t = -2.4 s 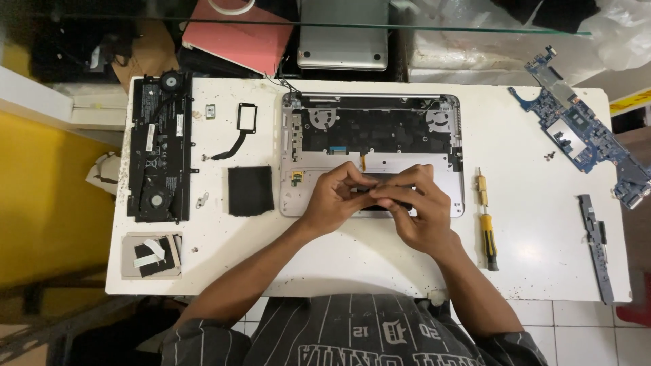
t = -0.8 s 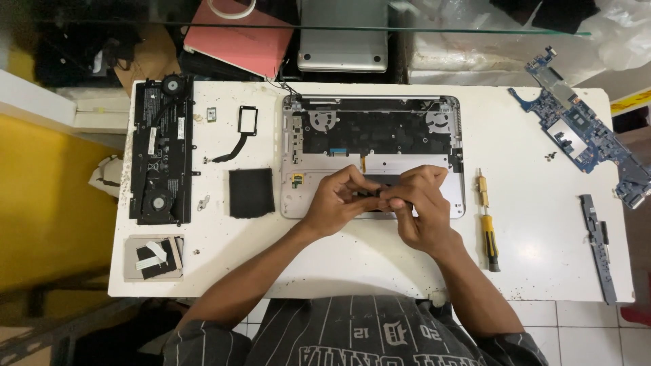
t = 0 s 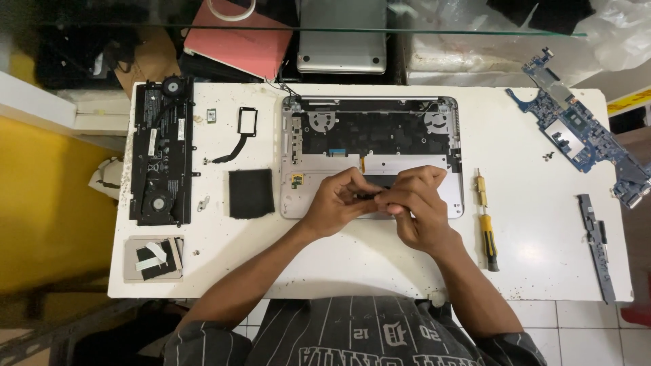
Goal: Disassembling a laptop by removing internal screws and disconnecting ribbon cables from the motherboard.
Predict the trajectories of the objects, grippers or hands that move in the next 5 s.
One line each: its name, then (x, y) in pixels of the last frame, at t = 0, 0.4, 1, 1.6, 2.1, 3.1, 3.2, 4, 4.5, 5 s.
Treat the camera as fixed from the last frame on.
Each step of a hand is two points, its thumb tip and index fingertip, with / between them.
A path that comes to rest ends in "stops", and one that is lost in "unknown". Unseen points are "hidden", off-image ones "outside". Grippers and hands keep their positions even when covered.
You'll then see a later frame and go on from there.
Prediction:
right hand: (388, 209)/(376, 203) (390, 213)/(380, 203) (398, 212)/(390, 207) (390, 200)/(379, 195) (379, 206)/(383, 204) (399, 190)/(394, 197) (391, 192)/(389, 200) (392, 190)/(392, 197) (388, 200)/(386, 199) (383, 200)/(380, 196)

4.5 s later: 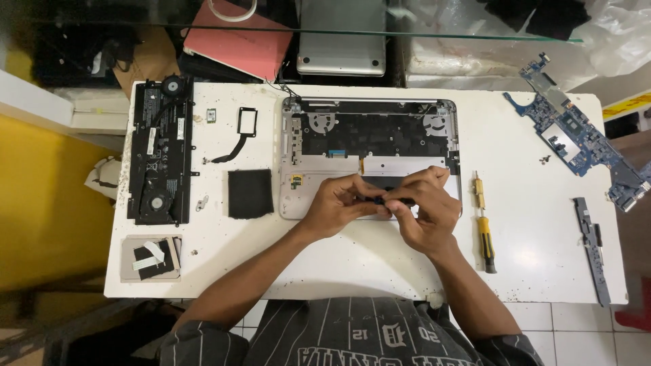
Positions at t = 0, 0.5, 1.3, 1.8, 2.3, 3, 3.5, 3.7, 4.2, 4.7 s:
left hand: (382, 212)/(379, 200) (382, 210)/(375, 202) (379, 204)/(374, 194) (378, 202)/(373, 190) (377, 201)/(370, 190) (375, 198)/(371, 189) (374, 197)/(368, 189) stops

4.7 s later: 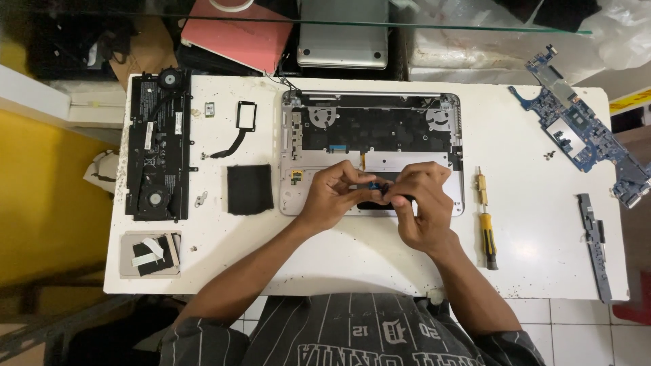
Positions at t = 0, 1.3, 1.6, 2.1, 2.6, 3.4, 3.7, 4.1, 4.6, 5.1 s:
right hand: (393, 197)/(385, 201) (399, 191)/(387, 189) (399, 190)/(387, 193) (391, 191)/(384, 192) (391, 192)/(383, 195) (395, 188)/(384, 188) (390, 192)/(382, 195) (395, 188)/(385, 189) (397, 187)/(388, 187) (393, 191)/(385, 192)

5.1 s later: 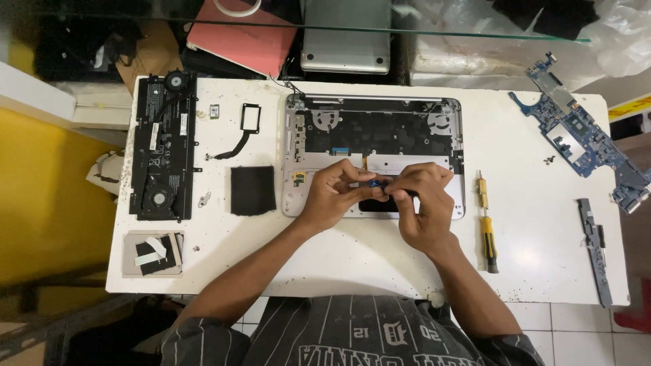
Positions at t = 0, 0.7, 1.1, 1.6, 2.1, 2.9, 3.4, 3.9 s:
right hand: (395, 191)/(387, 193) (390, 190)/(382, 195) (395, 185)/(388, 187) (393, 189)/(386, 188) (393, 189)/(384, 190) (396, 186)/(386, 186) (411, 181)/(393, 182) (402, 188)/(387, 188)

